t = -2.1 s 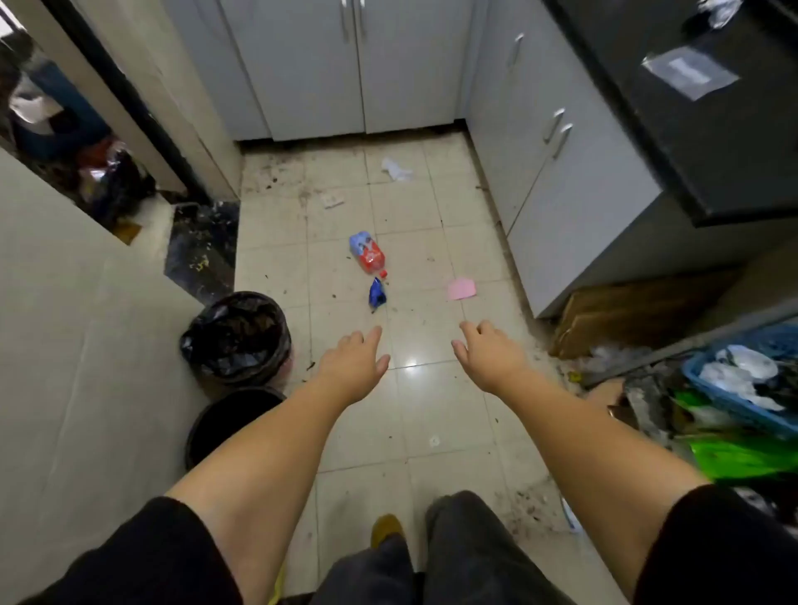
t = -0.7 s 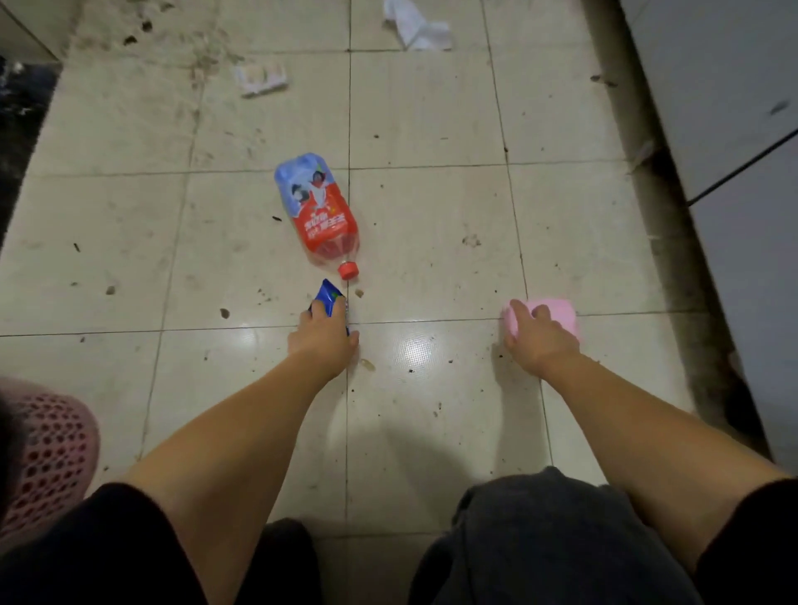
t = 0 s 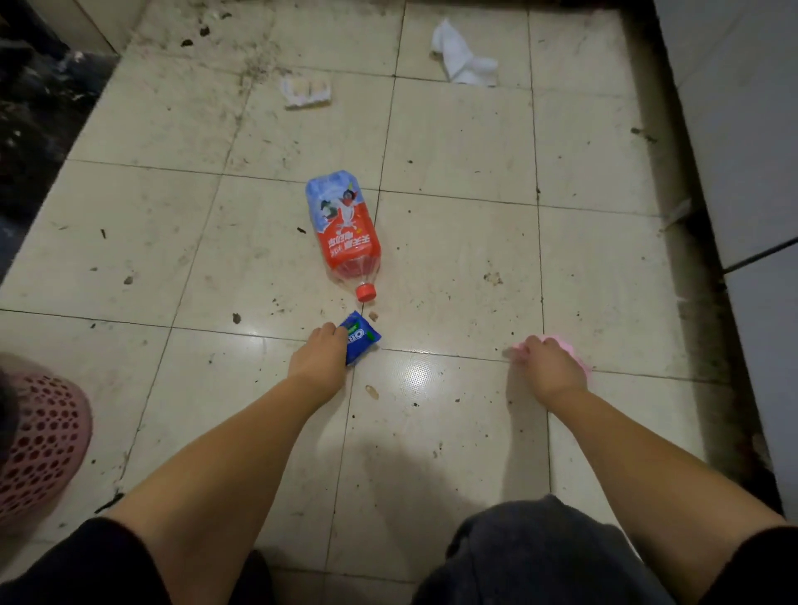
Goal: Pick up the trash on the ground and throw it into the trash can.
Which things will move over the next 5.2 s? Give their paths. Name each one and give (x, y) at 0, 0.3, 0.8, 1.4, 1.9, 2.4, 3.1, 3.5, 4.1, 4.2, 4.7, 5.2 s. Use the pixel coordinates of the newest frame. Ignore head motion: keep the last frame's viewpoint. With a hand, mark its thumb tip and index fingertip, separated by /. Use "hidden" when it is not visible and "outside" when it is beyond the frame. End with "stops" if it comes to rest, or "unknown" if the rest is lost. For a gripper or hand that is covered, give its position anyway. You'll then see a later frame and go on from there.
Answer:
blue snack wrapper: (358, 336) (221, 247) outside outside stops
pink paper: (555, 353) (370, 209) outside outside stops
red and blue plastic bottle: (344, 232) (344, 232) (344, 232) (344, 232) (344, 232) (344, 232) (345, 107) outside (369, 4) (368, 4) outside outside
small white wrapper: (305, 91) (305, 91) (305, 91) (305, 91) (305, 91) (305, 91) (305, 91) (305, 91) (305, 91) (298, 98) (250, 57) outside
left hand: (336, 356)/(339, 334) (207, 273)/(200, 261) outside outside (81, 186)/(82, 158) (292, 358)/(302, 340) (242, 234)/(261, 216) (221, 81)/(238, 70) (328, 93)/(323, 77) (329, 107)/(327, 90) (235, 57)/(238, 54) outside
right hand: (536, 361)/(528, 351) (371, 207)/(379, 210) outside outside (204, 135)/(217, 132) (361, 306)/(356, 293) (343, 133)/(363, 129) outside (388, 26)/(388, 25) (388, 27)/(388, 27) outside outside

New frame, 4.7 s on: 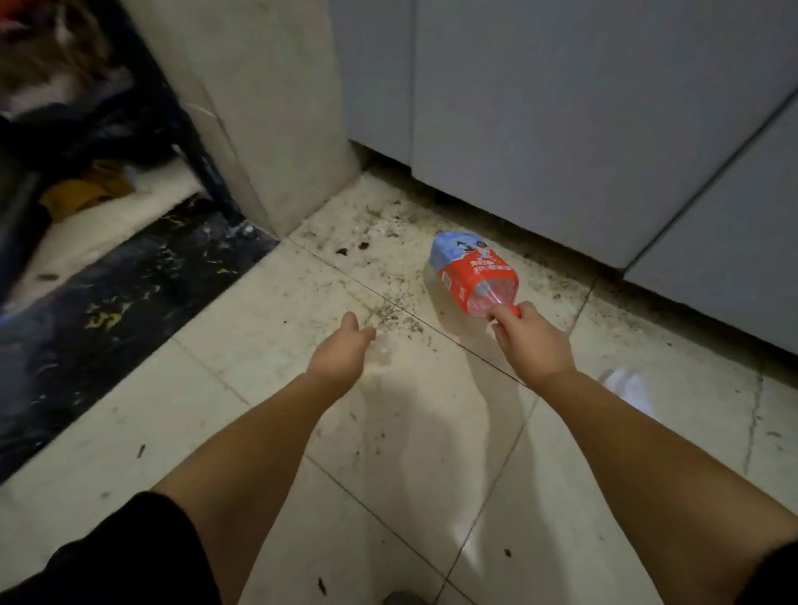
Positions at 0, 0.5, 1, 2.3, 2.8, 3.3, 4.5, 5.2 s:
red and blue plastic bottle: (475, 274) outside hidden hidden hidden hidden hidden hidden
small white wrapper: (377, 339) outside outside stops
small white tissue: (630, 390) (630, 390) (630, 390) (630, 390) (630, 390) (630, 390) (578, 359) outside
left hand: (357, 344)/(365, 332) outside outside unknown
right hand: (494, 324)/(492, 311) outside outside unknown

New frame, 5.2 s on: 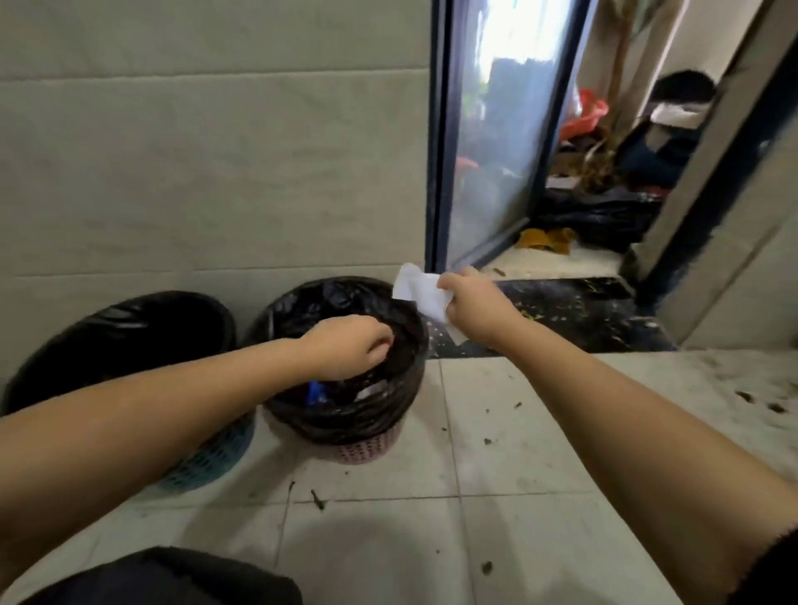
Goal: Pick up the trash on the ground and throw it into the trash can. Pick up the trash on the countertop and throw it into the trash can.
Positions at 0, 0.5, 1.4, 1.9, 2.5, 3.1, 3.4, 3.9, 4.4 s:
small white tissue: (426, 296) (352, 385) (360, 373) stops
left hand: (387, 345)/(387, 346) (310, 436)/(296, 430) outside unknown
right hand: (451, 301)/(439, 283) (373, 392)/(369, 372) outside unknown

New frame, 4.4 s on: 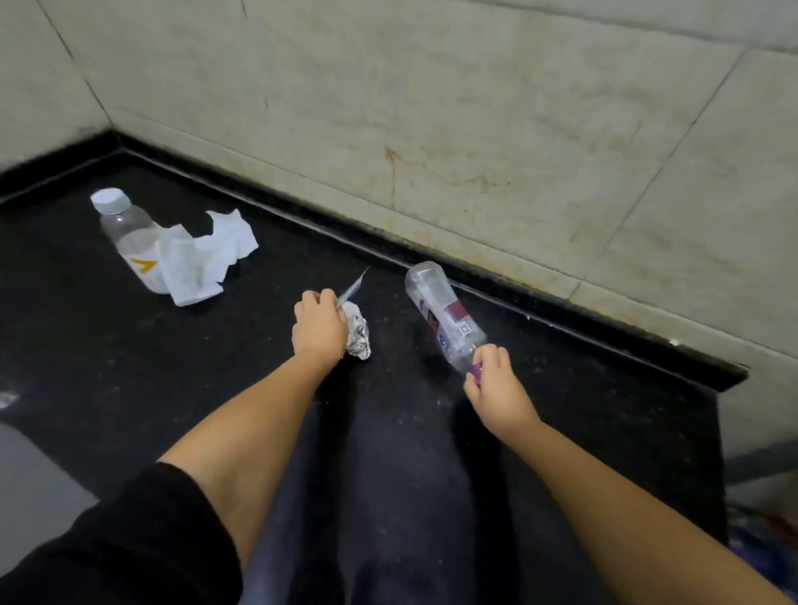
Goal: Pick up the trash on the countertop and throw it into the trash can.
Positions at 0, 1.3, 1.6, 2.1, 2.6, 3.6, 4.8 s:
clear plastic zip bag: (350, 289) outside hidden hidden outside outside outside
crumpled foil ball: (354, 331) outside hidden outside outside hidden hidden
clear bottle with purple label and cap: (445, 317) outside hidden hidden outside outside hidden
left hand: (337, 307)/(328, 304) outside unknown
right hand: (471, 376)/(477, 368) outside unknown

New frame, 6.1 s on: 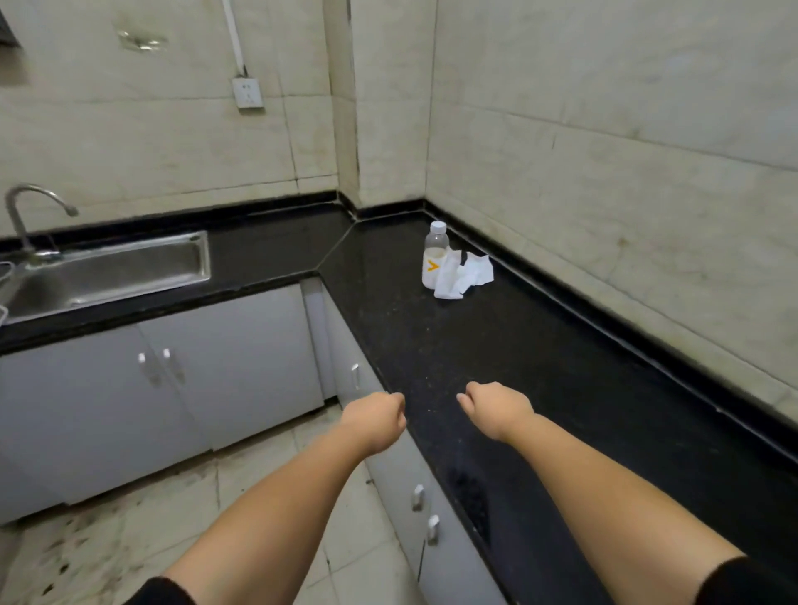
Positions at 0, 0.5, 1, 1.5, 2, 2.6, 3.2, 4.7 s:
white-label bottle with yellow V: (435, 256) (435, 256) (435, 256) (432, 252) (337, 262) (106, 413) outside hidden
large white tissue: (461, 273) (461, 273) (461, 273) (464, 287) (397, 282) (199, 343) outside outside
left hand: (400, 407)/(398, 409) (388, 291)/(392, 296) (443, 230)/(447, 214) (442, 227)/(438, 226) (346, 233)/(339, 233) (84, 361)/(68, 364) unknown
right hand: (461, 391)/(475, 403) (437, 313)/(448, 321) (448, 280)/(465, 265) (459, 283)/(463, 284) (410, 273)/(410, 276) (210, 329)/(204, 328) outside outside

